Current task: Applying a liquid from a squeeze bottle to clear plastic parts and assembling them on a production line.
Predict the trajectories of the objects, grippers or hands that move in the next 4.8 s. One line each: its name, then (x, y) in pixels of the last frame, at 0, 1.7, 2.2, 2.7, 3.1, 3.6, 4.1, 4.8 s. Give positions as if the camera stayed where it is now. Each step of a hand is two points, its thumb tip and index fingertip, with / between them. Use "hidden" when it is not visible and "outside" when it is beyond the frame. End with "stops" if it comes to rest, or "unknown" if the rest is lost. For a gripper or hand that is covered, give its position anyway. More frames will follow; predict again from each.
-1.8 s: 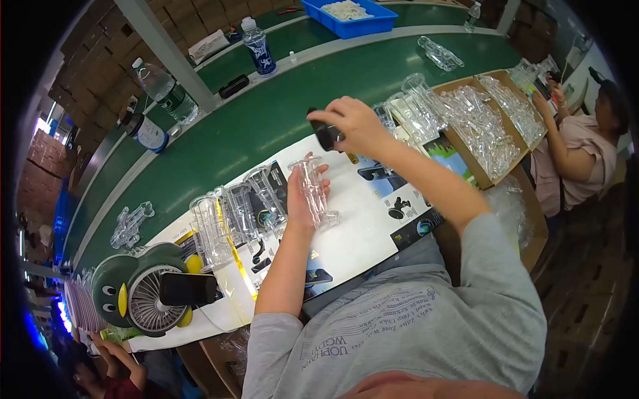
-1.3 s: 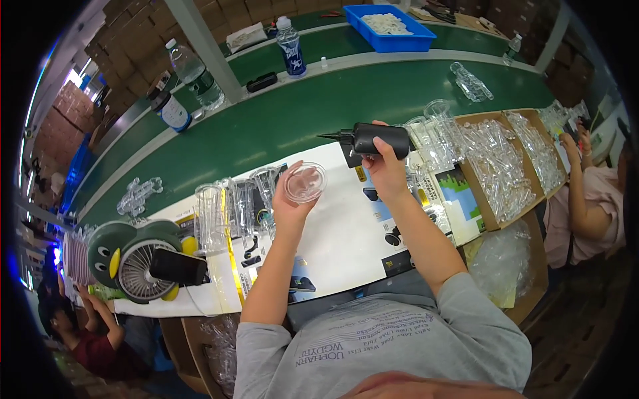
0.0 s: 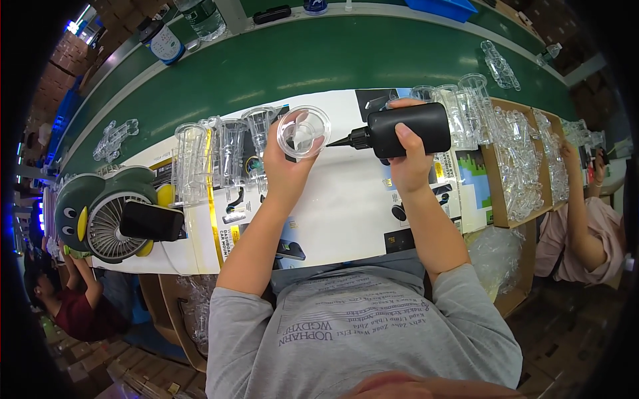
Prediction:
black squeeze bottle: (403, 131) (406, 126) (408, 125) (408, 123) (410, 122) (411, 121) stops
right hand: (400, 128)/(395, 105) (402, 124)/(398, 102) (403, 122)/(398, 100) (404, 120)/(401, 98) stops

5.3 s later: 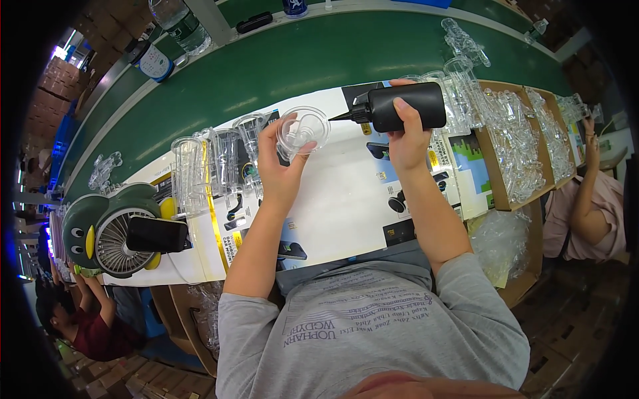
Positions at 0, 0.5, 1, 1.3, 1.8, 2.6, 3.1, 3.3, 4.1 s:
left hand: (315, 144)/(287, 122) (300, 138)/(285, 113) (296, 137)/(286, 113) (293, 137)/(285, 112) (294, 139)/(289, 115) (297, 150)/(286, 113) (320, 152)/(291, 109) (318, 152)/(291, 107) (313, 153)/(291, 111)

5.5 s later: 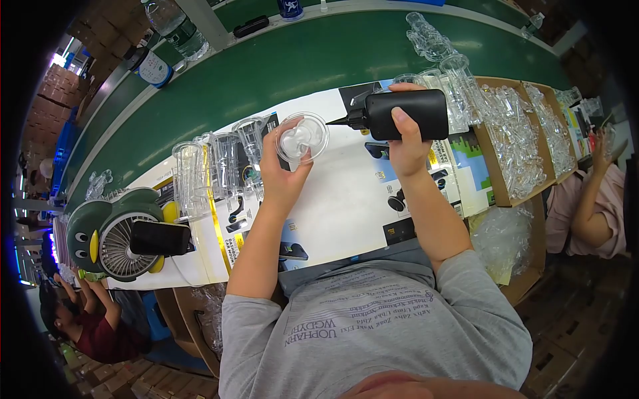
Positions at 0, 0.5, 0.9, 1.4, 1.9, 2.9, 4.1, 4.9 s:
clear plastic legs piece with round rim: (303, 139) (298, 135) (298, 136) (299, 139) (299, 139) (309, 142) (316, 146) (306, 141)
left hand: (308, 151)/(292, 124) (306, 146)/(287, 123) (306, 147)/(288, 123) (302, 153)/(289, 122) (301, 151)/(279, 126) (303, 154)/(296, 125) (310, 159)/(307, 127) (302, 155)/(293, 122)

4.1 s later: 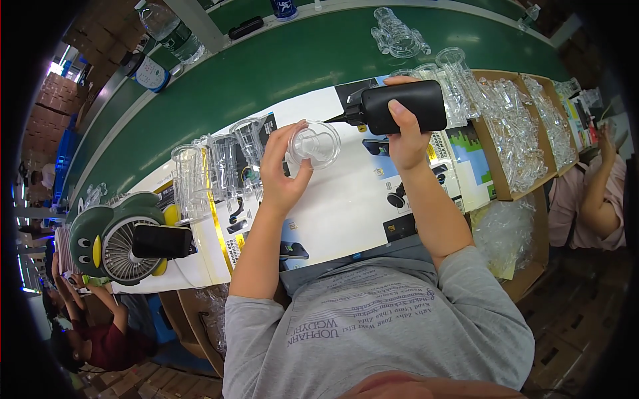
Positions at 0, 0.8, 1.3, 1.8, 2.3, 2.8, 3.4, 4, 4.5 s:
black squeeze bottle: (399, 108) (399, 107) (398, 108) (386, 89) (326, 111) (320, 126) (315, 128) stops
clear plastic legs piece with round rim: (313, 145) (303, 141) (296, 135) (279, 133) (272, 131) (277, 130) (346, 52) (382, 22) hidden
clear plastic figure body with arms: (398, 35) (398, 35) (398, 35) (398, 35) (398, 35) (398, 35) (398, 35) (362, 36) (291, 84)
left hand: (308, 158)/(303, 127) (300, 154)/(289, 121) (294, 150)/(278, 119) (282, 141)/(260, 115) (273, 137)/(252, 116) (266, 133)/(247, 114) (281, 138)/(267, 110) (283, 137)/(277, 112) (269, 128)/(276, 109)
right hand: (391, 108)/(389, 83) (391, 108)/(388, 83) (390, 108)/(388, 83) (379, 85)/(388, 63) (344, 125)/(319, 104) (331, 120)/(319, 102) (331, 64)/(328, 63) (361, 19)/(362, 24) (317, 127)/(313, 102)

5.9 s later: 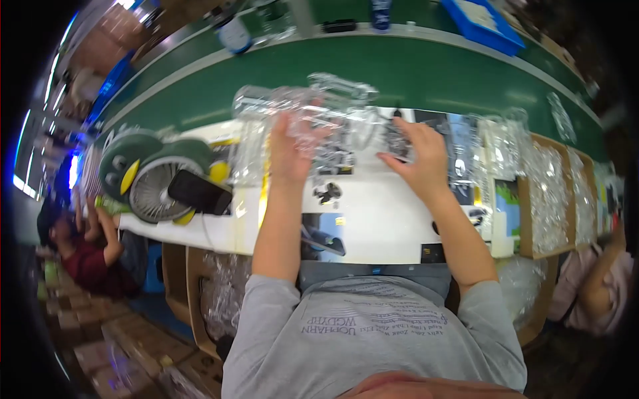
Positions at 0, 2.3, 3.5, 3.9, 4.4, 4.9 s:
clear plastic legs piece with round rim: (384, 137) (385, 142) (387, 143) (390, 143) (385, 147) (372, 168)
clear plastic figure body with arms: (305, 115) (308, 117) (311, 120) (314, 119) (319, 125) (318, 127)
left hand: (282, 111)/(294, 93) (291, 115)/(295, 91) (304, 117)/(303, 93) (308, 116)/(304, 92) (297, 121)/(298, 90) (298, 117)/(284, 67)
right hand: (385, 154)/(398, 120) (381, 159)/(396, 124) (381, 161)/(392, 126) (384, 160)/(393, 126) (386, 168)/(393, 129) (368, 190)/(370, 149)

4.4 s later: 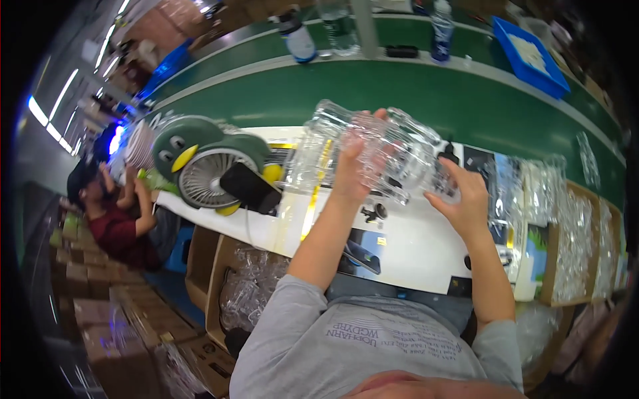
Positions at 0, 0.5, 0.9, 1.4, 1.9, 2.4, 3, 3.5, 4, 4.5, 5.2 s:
black squeeze bottle: (447, 166) (447, 166) (447, 166) (447, 166) (447, 166) (447, 166) (447, 166) (447, 166) (440, 169) (525, 142) (497, 156)
clear plastic legs piece with round rim: (435, 177) (421, 195) hidden hidden hidden (334, 76) (318, 87) stops
clear plastic figure body with arms: (377, 147) (378, 148) (427, 158) (423, 159) (473, 185) (379, 78) (382, 93) (369, 95) stops
clear plastic legs piece with round rim: hidden (380, 160) (380, 160) (380, 160) (380, 160) (380, 160) (380, 160) (380, 160) (391, 150) (404, 162) (408, 181)
left hand: (361, 139)/(364, 110) (370, 137)/(359, 87) (447, 196)/(437, 126) (440, 185)/(427, 110) (489, 233)/(518, 183) (404, 94)/(413, 72) (417, 127)/(427, 106) (399, 171)/(407, 144) (397, 163)/(388, 133) (413, 176)/(406, 137) (425, 195)/(415, 160)
right hand: (432, 196)/(444, 161) (412, 215)/(420, 177) (417, 212)/(427, 181) (416, 214)/(422, 188) (452, 169)/(478, 144) (449, 177)/(449, 158) (449, 177)/(447, 159) (455, 179)/(442, 162) (441, 169)/(431, 160) (527, 124)/(533, 106) (529, 136)/(514, 120)

